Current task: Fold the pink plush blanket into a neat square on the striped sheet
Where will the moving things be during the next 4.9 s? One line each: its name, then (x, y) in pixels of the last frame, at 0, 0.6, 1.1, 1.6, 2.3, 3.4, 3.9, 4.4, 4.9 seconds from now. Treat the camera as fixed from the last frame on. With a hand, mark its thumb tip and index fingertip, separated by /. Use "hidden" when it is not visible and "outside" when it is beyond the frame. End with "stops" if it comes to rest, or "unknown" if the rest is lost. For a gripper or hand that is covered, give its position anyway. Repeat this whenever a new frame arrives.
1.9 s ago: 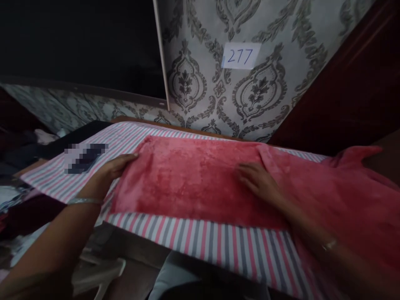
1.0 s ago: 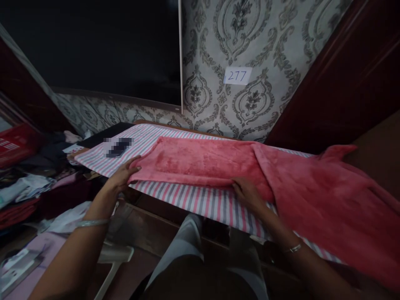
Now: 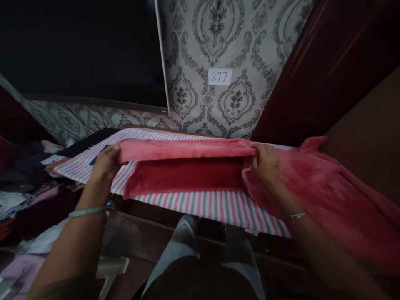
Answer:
pink plush blanket: (247, 169) (243, 169) (245, 164) (239, 164) (240, 166) (238, 160) (237, 157) (227, 176) (234, 182)
left hand: (126, 147)/(122, 154) (135, 178)/(130, 182) unknown
right hand: (253, 159)/(246, 151) (247, 182)/(247, 171) (259, 138)/(255, 139) (255, 176)/(247, 171) (252, 189)/(247, 175) (317, 120)/(308, 122) (253, 171)/(248, 167) (234, 199)/(224, 193) (230, 213)/(219, 203)

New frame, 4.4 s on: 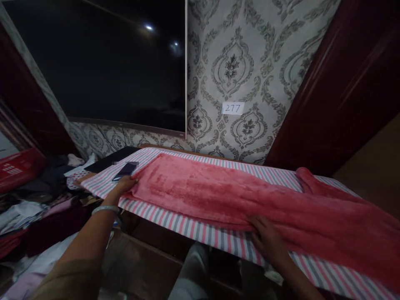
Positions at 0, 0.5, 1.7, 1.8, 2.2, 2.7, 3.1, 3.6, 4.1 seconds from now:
pink plush blanket: (247, 202) (255, 210) (221, 194) (223, 193) (228, 196) (229, 197) (231, 194) (233, 196) (228, 198)
left hand: (138, 180)/(133, 184) (141, 177)/(139, 173) (212, 170)/(209, 165) (212, 170)/(209, 165) (211, 170)/(209, 164) (208, 170)/(208, 166) (208, 170)/(208, 166) (212, 169)/(209, 166) (252, 216)/(248, 213)
right hand: (255, 230)/(244, 221) (252, 247)/(239, 232) (256, 242)/(247, 227) (262, 236)/(253, 223) (360, 181)/(350, 174) unknown

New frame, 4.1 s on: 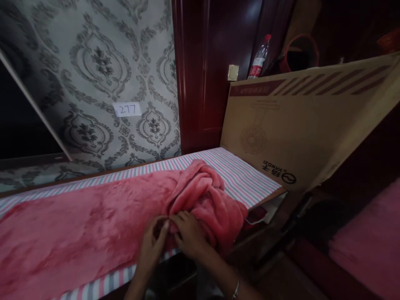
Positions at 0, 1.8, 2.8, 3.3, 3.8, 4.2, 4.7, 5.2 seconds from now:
pink plush blanket: (141, 215) (123, 223) (123, 220) (129, 221) (114, 230) stops
left hand: (166, 219)/(166, 216) (142, 230)/(123, 218) unknown
right hand: (175, 232)/(166, 220) (191, 179)/(181, 167) (183, 162)/(181, 159) (178, 198)/(175, 195) (175, 191)/(172, 192) (166, 221)/(161, 223) (164, 237)/(147, 236) (165, 249)/(150, 229)

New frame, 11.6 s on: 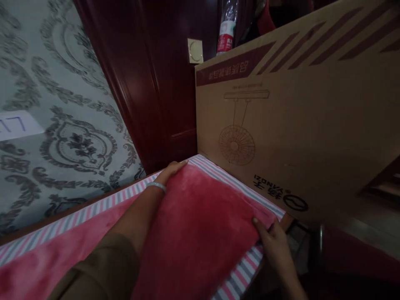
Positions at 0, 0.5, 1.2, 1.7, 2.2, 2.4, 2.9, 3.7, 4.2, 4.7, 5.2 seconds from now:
pink plush blanket: (169, 242) (183, 229) (190, 228) (190, 229) (193, 234) (177, 244) (170, 243) (181, 237) (187, 232) (168, 232) (152, 249)
left hand: (190, 162)/(185, 170) (193, 158)/(194, 153) (199, 157)/(197, 159) (200, 157)/(201, 159) (204, 159)/(202, 163) (192, 166)/(188, 171) (172, 172)/(169, 175) (201, 165)/(198, 168) (199, 161)/(198, 162) (165, 181)/(161, 186) (157, 182)/(153, 180)
right hand: (254, 217)/(255, 211) (259, 215)/(262, 205) (262, 210)/(258, 210) (264, 204)/(266, 202) (270, 203)/(271, 201) (275, 201)/(273, 203) (275, 200)/(273, 200) (267, 200)/(264, 201) (270, 197)/(267, 198) stops

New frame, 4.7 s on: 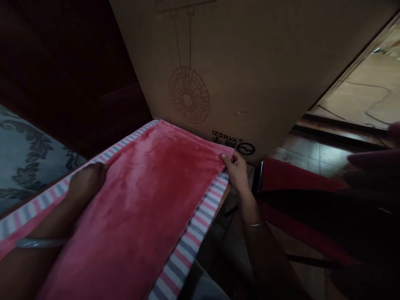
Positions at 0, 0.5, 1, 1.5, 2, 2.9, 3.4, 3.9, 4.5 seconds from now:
pink plush blanket: (122, 221) (107, 244) (105, 249) (128, 226) (43, 299) outside outside outside hidden
left hand: (107, 166)/(106, 173) (96, 170)/(92, 168) (122, 155)/(120, 161) (128, 149)/(127, 154) (159, 257)/(168, 246) (146, 292)/(157, 271) (154, 294)/(167, 270) outside/(155, 294) outside
right hand: (223, 154)/(221, 153) (224, 154)/(223, 154) (223, 157)/(222, 159) (224, 155)/(224, 155) (223, 154)/(223, 154) (227, 153)/(225, 151) (221, 171)/(220, 156) (156, 224)/(144, 212) (137, 287)/(126, 270)

